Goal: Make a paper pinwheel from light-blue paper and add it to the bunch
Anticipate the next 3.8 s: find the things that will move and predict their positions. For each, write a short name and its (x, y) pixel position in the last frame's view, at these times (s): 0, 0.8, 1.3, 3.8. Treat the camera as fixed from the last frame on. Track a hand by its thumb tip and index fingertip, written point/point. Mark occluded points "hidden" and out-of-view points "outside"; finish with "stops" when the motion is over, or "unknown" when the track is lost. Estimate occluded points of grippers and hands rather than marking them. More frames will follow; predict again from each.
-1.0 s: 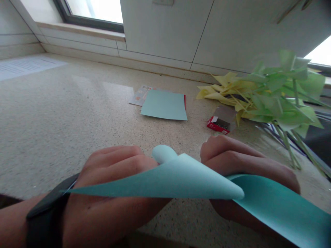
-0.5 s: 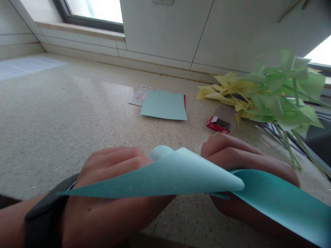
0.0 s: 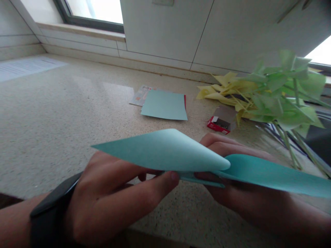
light-blue paper pinwheel: (211, 165) (199, 158) (200, 160) (195, 160)
left hand: (166, 176)/(170, 186) (163, 166)/(166, 172) (164, 165)/(167, 171) (175, 171)/(168, 188)
right hand: (196, 175)/(198, 179) (186, 166)/(189, 174) (185, 172)/(187, 168) (187, 167)/(199, 179)

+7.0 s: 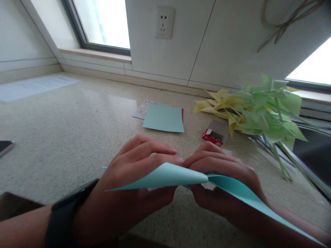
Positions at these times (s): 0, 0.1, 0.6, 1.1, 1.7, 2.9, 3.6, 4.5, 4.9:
light-blue paper pinwheel: (195, 179) (198, 185) (200, 190) (202, 210) (201, 212) (207, 193) (208, 162) (188, 130) (186, 124)
left hand: (172, 179)/(183, 167) (171, 181)/(183, 178) (175, 185)/(183, 189) (180, 197)/(184, 194) (167, 189)/(180, 197) (173, 184)/(184, 178) (155, 160)/(154, 165) (151, 150)/(158, 152) (149, 146)/(157, 148)
right hand: (190, 179)/(184, 182) (190, 182)/(184, 183) (191, 185)/(186, 188) (188, 211)/(186, 194) (183, 217)/(186, 197) (193, 185)/(194, 192) (207, 162)/(206, 161) (244, 125)/(231, 112) (230, 120)/(229, 121)

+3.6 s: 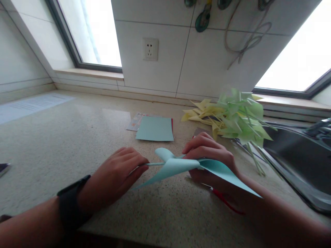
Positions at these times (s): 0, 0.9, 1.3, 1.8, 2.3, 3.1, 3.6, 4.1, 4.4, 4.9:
light-blue paper pinwheel: (189, 165) (174, 139) (171, 135) (171, 134) (167, 129) (165, 125) (137, 117) (144, 119) (143, 120) (140, 123)
left hand: (147, 169)/(147, 173) (143, 160)/(150, 161) (141, 156)/(149, 158) (141, 156)/(149, 157) (140, 155)/(147, 154) (145, 158)/(150, 157) (154, 162)/(155, 160) (157, 166)/(158, 161) (157, 164)/(160, 159) (150, 155)/(151, 155)
right hand: (186, 166)/(184, 165) (214, 133)/(204, 123) (204, 129)/(204, 129) (201, 130)/(201, 130) (195, 135)/(196, 135) (208, 127)/(202, 130) (166, 167)/(165, 170) (157, 185)/(157, 187) (158, 185)/(161, 188) (157, 188)/(159, 191)

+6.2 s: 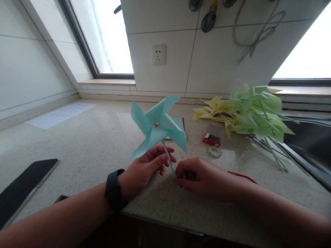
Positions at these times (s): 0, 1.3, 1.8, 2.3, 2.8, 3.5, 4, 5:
light-blue paper pinwheel: (157, 125) (182, 101) (180, 103) (182, 103) (188, 101) (203, 84) outside (269, 86)
left hand: (168, 154)/(173, 152) (172, 168)/(175, 166) (172, 171)/(177, 171) (172, 173)/(177, 172) (173, 174)/(177, 174) (174, 176)/(178, 179) (171, 178)/(175, 181) (172, 183)/(175, 186)
right hand: (177, 182)/(180, 185) (186, 151)/(190, 155) (187, 152)/(192, 155) (187, 151)/(190, 155) (188, 149)/(190, 153) (196, 140)/(197, 145) (274, 110)/(277, 107) (268, 125)/(272, 120)

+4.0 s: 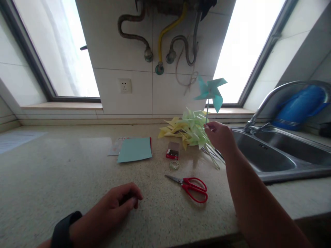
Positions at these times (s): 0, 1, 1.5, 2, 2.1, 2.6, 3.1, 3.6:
light-blue paper pinwheel: (210, 92) (197, 112) (197, 111) (195, 113) stops
left hand: (135, 201)/(140, 202) (136, 205)/(139, 208) stops
right hand: (203, 127)/(205, 125) (205, 136)/(207, 133) stops

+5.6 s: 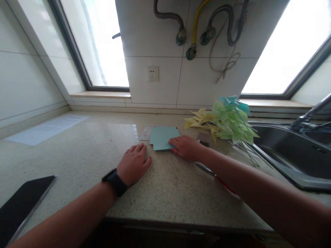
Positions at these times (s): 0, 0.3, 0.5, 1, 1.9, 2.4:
light-blue square paper sheet: (165, 137) (165, 137) (166, 136) (164, 131) (177, 186) (179, 186)

